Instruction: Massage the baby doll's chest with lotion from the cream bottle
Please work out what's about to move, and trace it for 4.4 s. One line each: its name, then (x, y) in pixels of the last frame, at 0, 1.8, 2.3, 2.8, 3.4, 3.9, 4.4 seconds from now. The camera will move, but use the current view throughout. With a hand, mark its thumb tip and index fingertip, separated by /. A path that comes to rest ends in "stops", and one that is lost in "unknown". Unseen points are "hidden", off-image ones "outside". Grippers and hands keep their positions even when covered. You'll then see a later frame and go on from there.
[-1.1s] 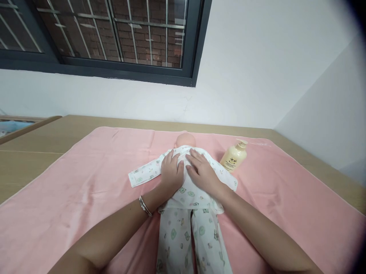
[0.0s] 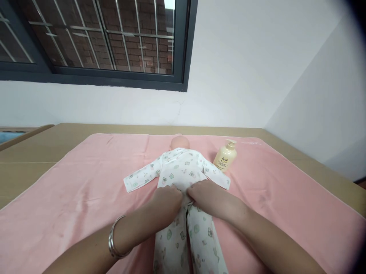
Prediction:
baby doll's white printed pajama shirt: (182, 177) (182, 177) (183, 184) stops
right hand: (197, 200)/(197, 203) (207, 204)/(202, 213) (211, 240)/(198, 228) (237, 144)/(237, 133) (226, 148)/(227, 138) (220, 147)/(220, 138) (187, 181)/(186, 144)

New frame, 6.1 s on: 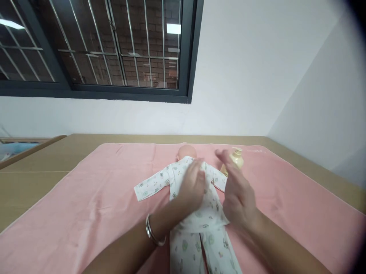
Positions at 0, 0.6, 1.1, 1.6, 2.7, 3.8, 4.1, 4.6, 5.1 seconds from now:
left hand: (198, 164)/(199, 155) (184, 166)/(184, 159) (189, 171)/(189, 161) (194, 174)/(195, 164) (202, 177)/(197, 161) (189, 169)/(189, 164) (187, 166)/(187, 161) (191, 172)/(188, 162) (197, 175)/(193, 159)
right hand: (217, 191)/(221, 165) (190, 174)/(184, 165) (191, 173)/(186, 163) (191, 176)/(187, 164) (196, 169)/(194, 160) (194, 174)/(193, 163) (192, 178)/(188, 168) (196, 169)/(195, 160) unknown

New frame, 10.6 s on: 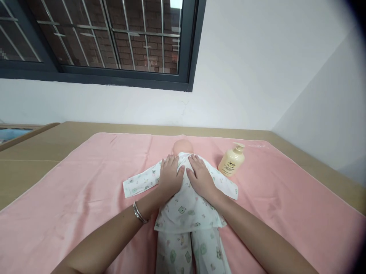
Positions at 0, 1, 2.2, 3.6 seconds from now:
left hand: (181, 166)/(179, 157) (174, 167)/(167, 154) (190, 160)/(185, 147) (179, 155)/(193, 158)
right hand: (188, 168)/(188, 156) (187, 177)/(180, 166) (218, 155)/(212, 143) (230, 151)/(228, 153)

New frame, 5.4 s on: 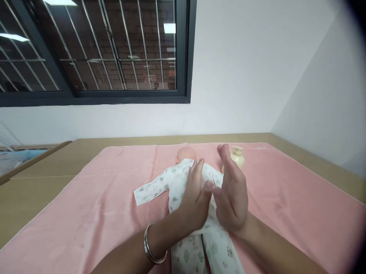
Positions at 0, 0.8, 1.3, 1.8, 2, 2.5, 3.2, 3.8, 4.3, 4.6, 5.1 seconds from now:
right hand: (214, 186)/(222, 156) (188, 187)/(182, 173) (189, 185)/(185, 172) (193, 174)/(191, 164) (192, 174)/(191, 164) (192, 175)/(191, 164) (191, 182)/(188, 170) (195, 177)/(193, 166) (193, 173)/(193, 162) (193, 174)/(193, 162) (193, 179)/(190, 167)

